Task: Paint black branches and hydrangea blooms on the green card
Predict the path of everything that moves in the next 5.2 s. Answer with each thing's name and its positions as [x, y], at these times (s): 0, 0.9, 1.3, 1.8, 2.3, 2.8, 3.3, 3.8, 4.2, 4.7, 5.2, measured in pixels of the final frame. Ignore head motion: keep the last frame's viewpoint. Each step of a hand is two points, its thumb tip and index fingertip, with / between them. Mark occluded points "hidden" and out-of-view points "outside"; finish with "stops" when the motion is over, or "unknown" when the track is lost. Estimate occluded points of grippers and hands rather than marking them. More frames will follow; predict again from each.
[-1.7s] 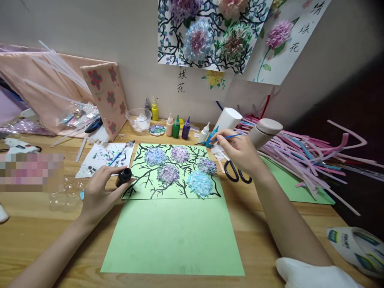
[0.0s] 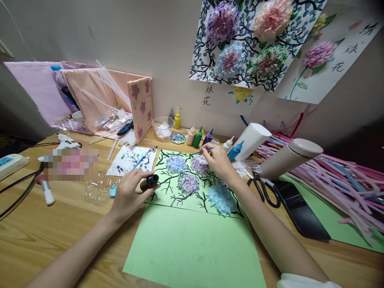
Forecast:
thin blue paintbrush: [203, 151] [203, 150] [204, 149] [203, 151] [203, 152] [202, 153] [202, 153] [202, 154] [202, 153] [205, 149] [187, 178]
right hand: [203, 149]/[201, 152] [203, 148]/[200, 151] [206, 147]/[203, 150] [203, 149]/[201, 153] [203, 149]/[201, 154] [202, 151]/[200, 156] [201, 151]/[200, 157] [203, 150]/[201, 156] [202, 151]/[201, 157] [207, 146]/[202, 152] [190, 176]/[181, 182]

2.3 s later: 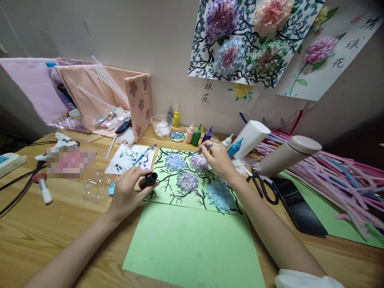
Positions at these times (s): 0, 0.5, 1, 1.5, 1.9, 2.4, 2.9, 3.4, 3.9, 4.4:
thin blue paintbrush: [202, 150] [201, 151] [201, 151] [201, 152] [201, 151] [204, 147] [185, 176] [189, 169] [200, 149] [200, 150]
right hand: [202, 146]/[200, 151] [201, 148]/[199, 154] [200, 149]/[199, 155] [202, 148]/[200, 153] [200, 149]/[200, 155] [206, 144]/[201, 150] [189, 174]/[180, 180] [192, 167]/[185, 171] [201, 145]/[197, 151] [199, 147]/[197, 155]

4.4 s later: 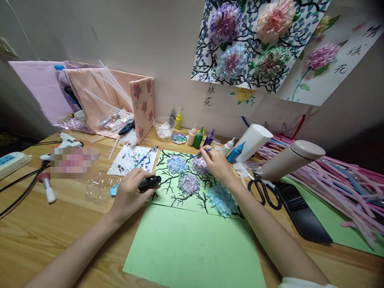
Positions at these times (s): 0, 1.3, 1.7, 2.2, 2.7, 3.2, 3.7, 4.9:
thin blue paintbrush: [202, 153] [204, 151] [207, 148] [180, 184] [175, 185] [180, 184] [181, 181] [201, 152]
right hand: [201, 150]/[199, 157] [203, 149]/[200, 156] [213, 142]/[205, 149] [180, 184]/[172, 188] [174, 187]/[166, 188] [181, 184]/[171, 187] [183, 181]/[173, 184] [200, 151]/[197, 156]

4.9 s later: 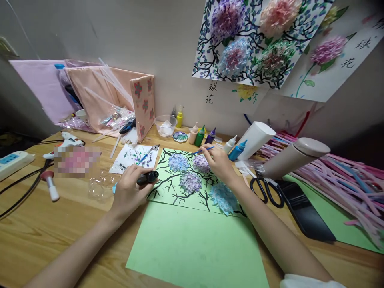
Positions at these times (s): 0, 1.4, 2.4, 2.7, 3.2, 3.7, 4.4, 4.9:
thin blue paintbrush: [202, 150] [202, 151] [203, 152] [204, 152] [210, 144] [189, 145] [168, 159] [170, 160]
small black paint bottle: [147, 178] [147, 179] [147, 179] [147, 178] [147, 178] [137, 167] stops
left hand: [152, 179]/[153, 171] [153, 179]/[153, 171] [154, 179]/[153, 171] [153, 179]/[153, 171] [152, 179]/[153, 171] [142, 168]/[142, 158] [145, 170]/[141, 162] [145, 170]/[141, 162]
right hand: [202, 149]/[198, 154] [202, 149]/[198, 154] [201, 150]/[198, 157] [202, 149]/[198, 156] [211, 141]/[204, 144] [189, 142]/[182, 147] [169, 157]/[166, 163] [170, 157]/[168, 166]

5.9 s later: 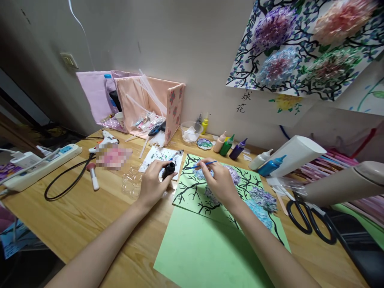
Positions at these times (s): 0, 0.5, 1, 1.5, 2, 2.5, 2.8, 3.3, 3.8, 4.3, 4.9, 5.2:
thin blue paintbrush: [204, 165] [217, 166] [205, 170] [204, 166] [215, 162] [203, 163] [201, 164] [201, 163] [200, 164] [203, 162] [200, 166] [220, 159]
left hand: [174, 172]/[172, 162] [173, 175]/[176, 168] [176, 176]/[178, 168] [175, 176]/[178, 167] [174, 175]/[176, 165] [172, 169]/[169, 161] [172, 168]/[170, 160] [172, 168]/[169, 160] [173, 169]/[171, 160] [172, 169]/[170, 160] [172, 169]/[170, 160] [173, 172]/[173, 163]
right hand: [201, 163]/[197, 169] [218, 166]/[209, 169] [203, 170]/[195, 171] [205, 166]/[198, 168] [215, 162]/[204, 163] [202, 160]/[198, 166] [199, 161]/[194, 169] [200, 161]/[196, 167] [199, 162]/[195, 168] [202, 161]/[198, 167] [197, 165]/[195, 172] [224, 156]/[212, 160]

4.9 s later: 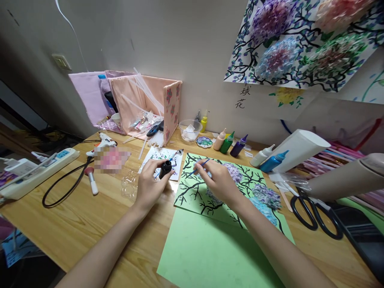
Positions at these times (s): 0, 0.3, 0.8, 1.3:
thin blue paintbrush: [200, 166] [221, 159] [207, 169] [305, 132]
small black paint bottle: [165, 169] [166, 172] [168, 175] [186, 141]
left hand: [172, 170]/[169, 161] [172, 173]/[172, 164] [173, 177]/[173, 169] [191, 145]/[189, 139]
right hand: [197, 166]/[195, 172] [225, 156]/[212, 161] [208, 168]/[199, 170] [319, 126]/[284, 133]

